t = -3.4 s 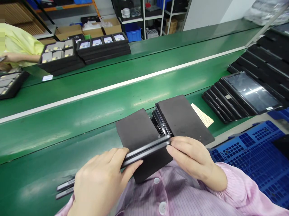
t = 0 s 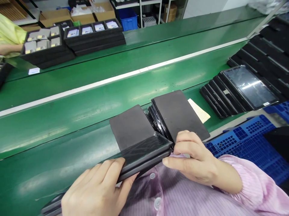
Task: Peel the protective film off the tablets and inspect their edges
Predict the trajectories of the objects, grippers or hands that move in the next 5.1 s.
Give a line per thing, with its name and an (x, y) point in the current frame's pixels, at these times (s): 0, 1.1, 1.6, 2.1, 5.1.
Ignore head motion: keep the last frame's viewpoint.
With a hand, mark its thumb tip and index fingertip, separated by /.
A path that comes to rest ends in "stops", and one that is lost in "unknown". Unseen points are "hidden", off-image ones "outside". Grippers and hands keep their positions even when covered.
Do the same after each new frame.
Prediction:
grey tablet in protective film: (118, 177) (116, 178) (119, 174) (149, 141) (186, 163)
grey tablet in protective film: (117, 162) (114, 167) (116, 167) (143, 149) (175, 175)
left hand: (128, 168)/(122, 162) (134, 164)/(122, 164) outside/(36, 192) (82, 69)/(107, 91) unknown
right hand: (180, 159)/(168, 163) (165, 162)/(158, 155) (156, 164)/(150, 152) (170, 204)/(170, 167) (181, 185)/(169, 142)

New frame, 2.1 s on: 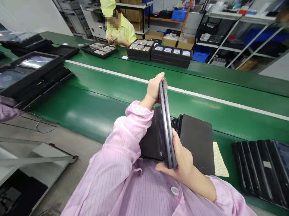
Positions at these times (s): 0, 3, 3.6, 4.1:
grey tablet in protective film: (170, 123) (192, 132) (177, 114) (180, 103)
grey tablet in protective film: (163, 125) (183, 132) (172, 115) (173, 104)
right hand: (157, 166)/(178, 137) (180, 142)/(191, 114) (180, 90)/(175, 83) (180, 91)/(177, 81)

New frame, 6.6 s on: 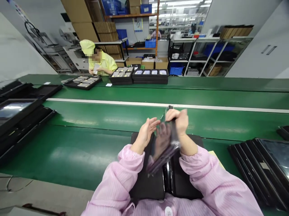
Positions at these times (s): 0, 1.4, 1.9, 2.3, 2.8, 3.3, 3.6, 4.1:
grey tablet in protective film: (167, 143) (182, 161) (173, 180) (193, 167) (177, 180) stops
grey tablet in protective film: (162, 144) (170, 113) (135, 159) (123, 152) (136, 156) (146, 166) (147, 151) (146, 164)
left hand: (146, 120)/(157, 122) (170, 186)/(169, 171) (137, 166)/(136, 162) (109, 169)/(111, 161) (124, 177)/(126, 172) (124, 189)/(129, 182) (143, 188)/(151, 162) (137, 158)/(133, 146)

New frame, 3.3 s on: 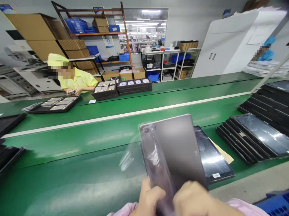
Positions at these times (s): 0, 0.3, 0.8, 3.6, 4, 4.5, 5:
grey tablet in protective film: (174, 161) (169, 148) (166, 166) (278, 123) (284, 124) hidden hidden
left hand: (160, 192)/(161, 184) (180, 180)/(176, 156) (156, 162)/(146, 154) unknown
right hand: outside (185, 169)/(185, 144) (173, 153)/(169, 144) (275, 119)/(277, 123) (274, 120)/(280, 117) (183, 133)/(180, 126) (175, 147)/(173, 138)

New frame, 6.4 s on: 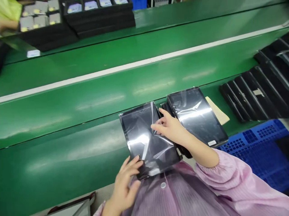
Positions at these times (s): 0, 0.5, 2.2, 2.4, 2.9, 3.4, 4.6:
grey tablet in protective film: (149, 139) (149, 139) (149, 139) (149, 139) (149, 139) (145, 138) (157, 142)
grey tablet in protective film: (197, 119) (197, 119) (197, 119) (197, 119) (197, 119) (207, 118) (156, 136)
clear protective film with label: (149, 141) (162, 169) (146, 122) (146, 122) (146, 122) (147, 139) hidden
left hand: (135, 179)/(136, 176) (140, 179)/(146, 176) (171, 115)/(165, 96) (166, 117)/(172, 104) (177, 132)/(188, 134) (132, 134)/(123, 133) (143, 165)/(134, 156)
right hand: (154, 126)/(155, 113) (170, 153)/(165, 153) (223, 123)/(215, 130) (204, 106)/(206, 109) (217, 88)/(208, 96) (214, 108)/(212, 106) (175, 152)/(168, 124)

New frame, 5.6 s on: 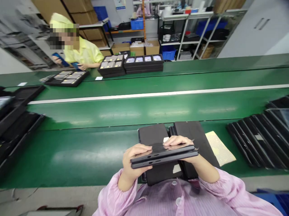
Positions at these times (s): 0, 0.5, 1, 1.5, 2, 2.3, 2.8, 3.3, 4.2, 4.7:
grey tablet in protective film: (163, 160) (151, 149) (168, 158) (161, 148) stops
grey tablet in protective film: (163, 153) (149, 143) (173, 156) (165, 146) stops
left hand: (152, 167)/(147, 153) (139, 143)/(138, 142) (155, 123)/(153, 117) (155, 124)/(154, 119) (155, 124)/(153, 119) (154, 123)/(153, 120) (155, 123)/(153, 119) (156, 127)/(153, 119) (158, 130)/(154, 118) (157, 130)/(153, 119)
right hand: (174, 161)/(171, 147) (164, 148)/(162, 138) (164, 149)/(163, 133) (157, 122)/(155, 118) (157, 123)/(154, 118) (156, 122)/(154, 119) (155, 123)/(155, 119) (157, 128)/(154, 119) (158, 126)/(155, 118) (155, 127)/(153, 118)

